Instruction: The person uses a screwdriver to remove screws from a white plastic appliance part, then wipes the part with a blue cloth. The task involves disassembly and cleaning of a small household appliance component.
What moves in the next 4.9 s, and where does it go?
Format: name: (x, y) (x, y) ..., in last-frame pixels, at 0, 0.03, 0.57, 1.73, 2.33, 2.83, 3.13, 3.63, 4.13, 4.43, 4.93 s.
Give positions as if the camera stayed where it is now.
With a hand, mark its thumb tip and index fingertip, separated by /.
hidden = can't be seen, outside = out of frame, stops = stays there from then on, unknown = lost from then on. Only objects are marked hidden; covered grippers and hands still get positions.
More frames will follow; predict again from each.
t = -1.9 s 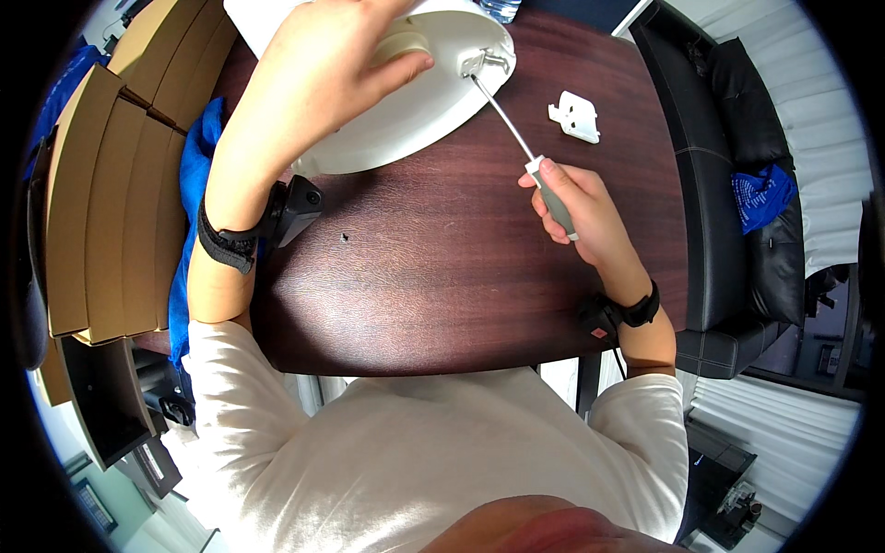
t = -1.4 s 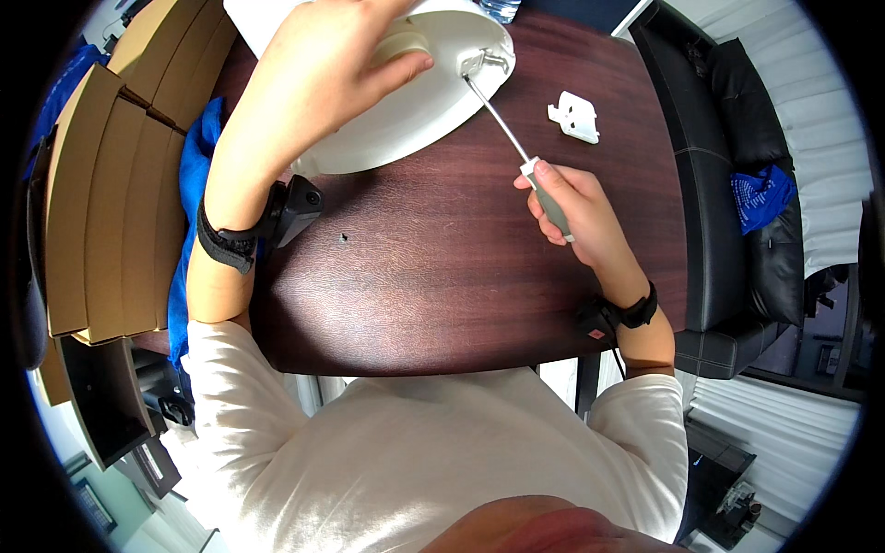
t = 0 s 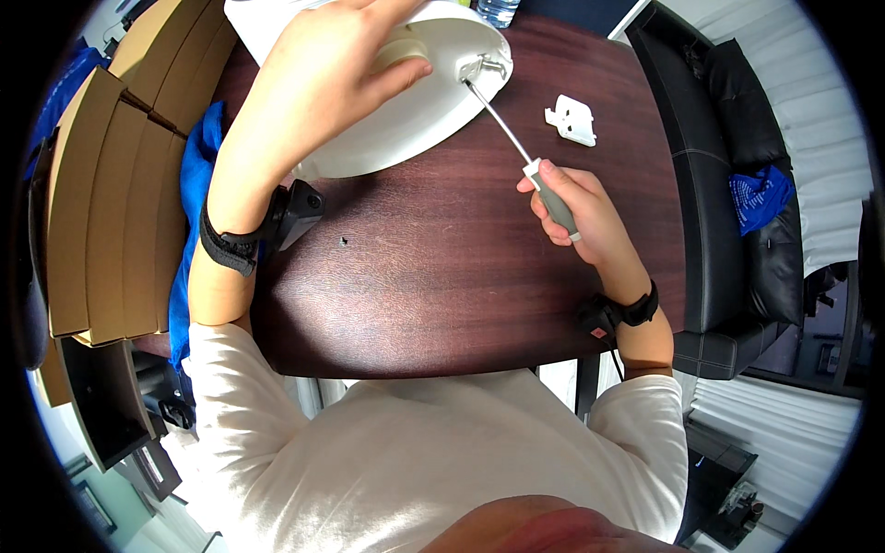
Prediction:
screwdriver with grey and white handle: (532, 167) (533, 167) (536, 157) (521, 168) (521, 170) (528, 161) (556, 148) (523, 201) (536, 238) (542, 227) (531, 223)
white plastic appliance lid: (398, 94) (399, 94) (397, 95) (396, 92) (397, 93) (396, 94) (399, 93) (394, 93) (388, 100) (388, 101) (378, 98)
small metal screw: (465, 82) (465, 82) (460, 78) (461, 80) (462, 80) (460, 80) (462, 84) (428, 145) (440, 215) (439, 196) (422, 222)
left hand: (429, 60)/outside (429, 61)/outside (425, 61)/outside (428, 56)/outside (427, 58)/outside (426, 58)/outside (426, 59)/outside (421, 54)/outside (422, 49)/outside (427, 50)/outside (408, 38)/outside
right hand: (545, 159)/(522, 191) (545, 159)/(522, 191) (528, 167)/(541, 169) (536, 161)/(512, 189) (536, 162)/(511, 190) (525, 168)/(524, 179) (547, 166)/(569, 147) (525, 207)/(535, 225) (536, 243)/(552, 249) (543, 231)/(556, 252) (533, 222)/(539, 246)

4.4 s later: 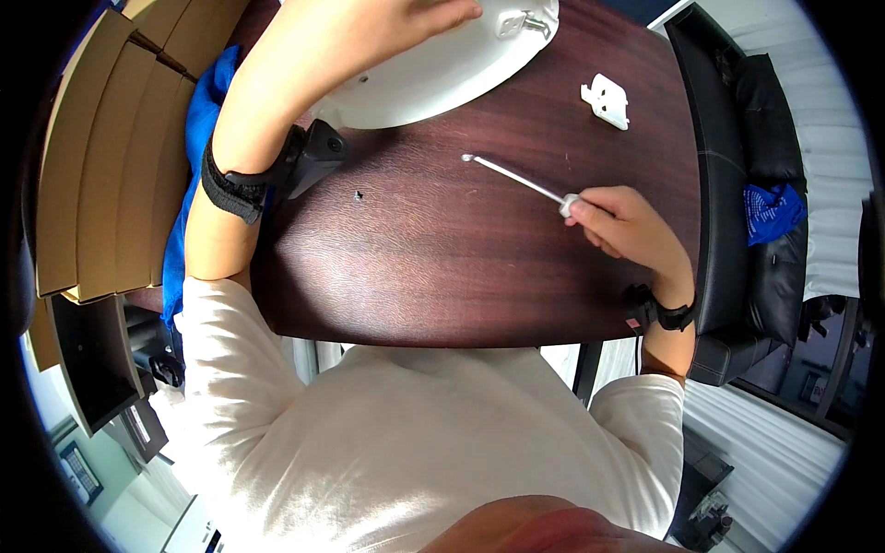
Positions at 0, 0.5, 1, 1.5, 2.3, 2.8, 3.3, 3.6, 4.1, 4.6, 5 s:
screwdriver with grey and white handle: (568, 203) (557, 197) (524, 156) (493, 147) (490, 159) (487, 158) (500, 152) (497, 156) (496, 159) (505, 155) (510, 152)
small metal screw: (466, 158) (444, 183) stops
small metal screw: hidden (350, 65) (380, 69) (386, 73) (383, 76) (383, 76) (385, 83) (384, 81) (388, 81) (397, 75) (394, 76)
right hand: (569, 207)/(578, 231) (559, 197)/(562, 223) (532, 157)/(524, 185) (499, 146)/(497, 177) (496, 157)/(493, 190) (492, 160)/(490, 190) (489, 166)/(517, 166) (499, 162)/(508, 185) (502, 157)/(500, 188) (506, 154)/(506, 185) (498, 165)/(523, 162)

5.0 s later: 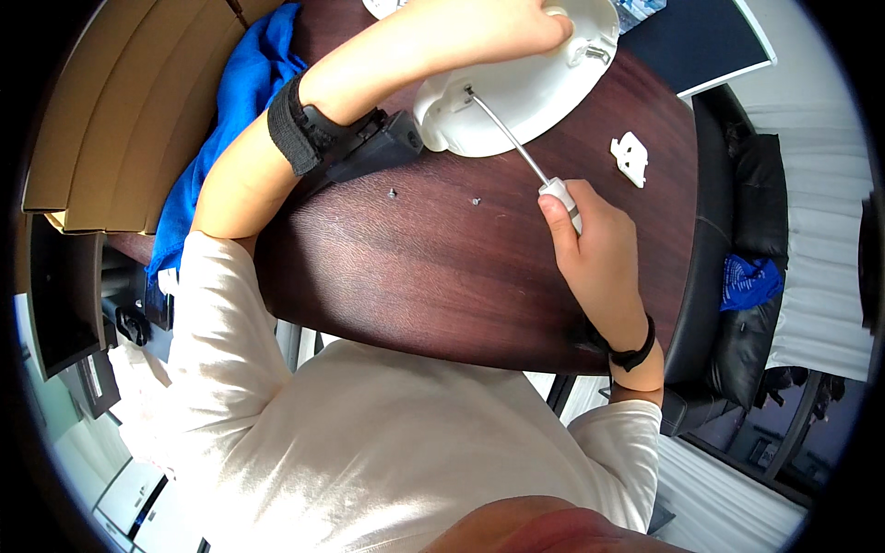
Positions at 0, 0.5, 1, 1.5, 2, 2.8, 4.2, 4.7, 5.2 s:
screwdriver with grey and white handle: (550, 188) (573, 197) (538, 203) (576, 183) (548, 204) (545, 206) (559, 212) (543, 209) (567, 192)
right hand: (539, 198)/(558, 200) (572, 205)/(565, 217) (554, 196)/(530, 234) (564, 197)/(590, 184) (562, 201)/(540, 236) (556, 205)/(536, 238) (568, 214)/(551, 240) (557, 205)/(532, 242) (554, 208)/(578, 196)

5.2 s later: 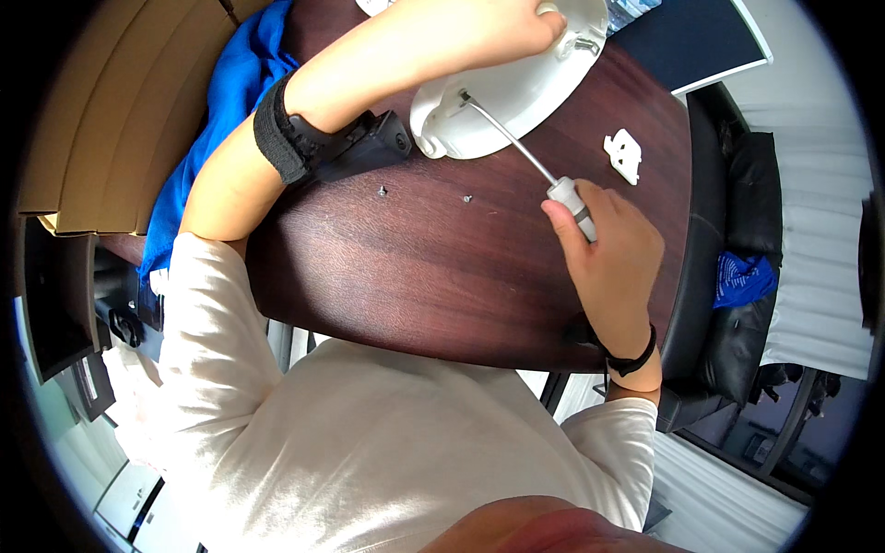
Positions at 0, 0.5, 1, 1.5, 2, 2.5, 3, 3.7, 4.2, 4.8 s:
screwdriver with grey and white handle: (560, 189) (543, 208) (538, 209) (540, 207) (541, 207) (541, 207) (541, 207) (580, 203) (547, 203) (547, 204)
right hand: (546, 206)/(571, 193) (553, 208)/(535, 234) (548, 207)/(529, 238) (550, 205)/(530, 235) (545, 209)/(532, 235) (546, 209)/(536, 235) (547, 211)/(538, 233) (573, 215)/(583, 209) (558, 202)/(542, 232) (556, 205)/(541, 226)

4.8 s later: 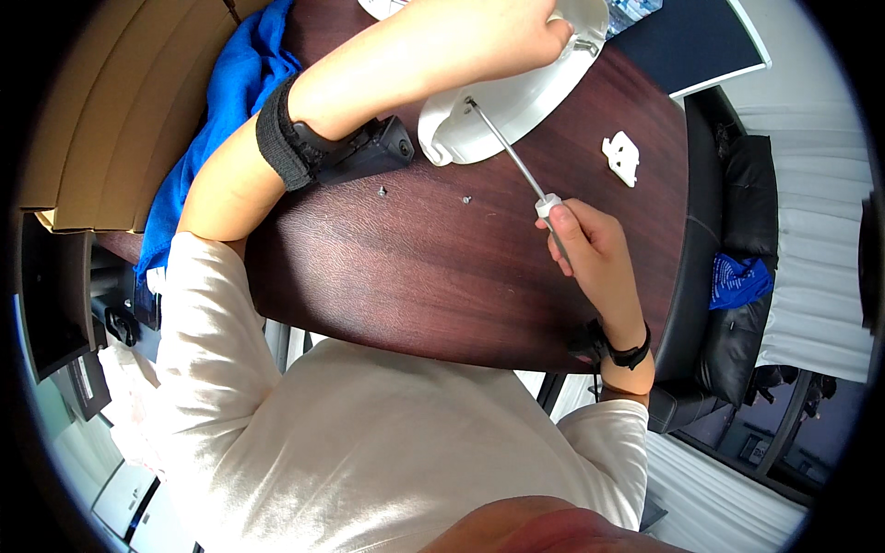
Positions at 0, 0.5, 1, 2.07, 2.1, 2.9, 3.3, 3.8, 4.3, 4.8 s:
screwdriver with grey and white handle: (546, 205) (577, 191) (542, 209) (578, 188) (581, 188) (552, 194) (585, 190) (544, 207) (584, 188) (549, 203)
right hand: (555, 206)/(540, 227) (564, 205)/(593, 187) (545, 213)/(528, 235) (566, 207)/(592, 185) (569, 208)/(596, 185) (546, 206)/(556, 207) (569, 205)/(593, 185) (550, 210)/(535, 230) (573, 208)/(600, 185) (551, 211)/(546, 225)

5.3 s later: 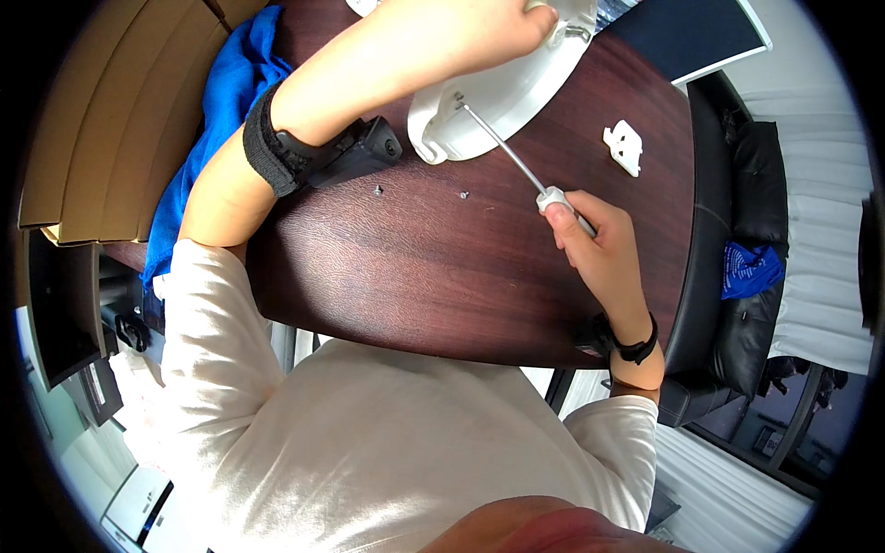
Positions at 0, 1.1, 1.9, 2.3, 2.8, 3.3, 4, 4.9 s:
screwdriver with grey and white handle: (549, 198) (576, 178) (541, 206) (540, 206) (575, 192) (570, 197) (576, 224) (593, 199)
white plastic appliance lid: (502, 68) (502, 68) (501, 67) (502, 68) (501, 66) (501, 64) (503, 67) (550, 57)
small metal screw: (458, 97) (459, 99) (459, 97) (459, 98) (481, 90) (495, 124) (486, 130) (513, 93)
left hand: (544, 1)/outside (542, 3)/outside (545, 3)/outside (547, 3)/outside (545, 1)/outside outside (544, 6)/outside (590, 49)/outside
right hand: (547, 205)/(547, 217) (565, 197)/(592, 179) (552, 205)/(537, 242) (545, 208)/(537, 238) (565, 207)/(579, 204) (569, 203)/(576, 212) (577, 232)/(590, 235) (597, 204)/(605, 214)

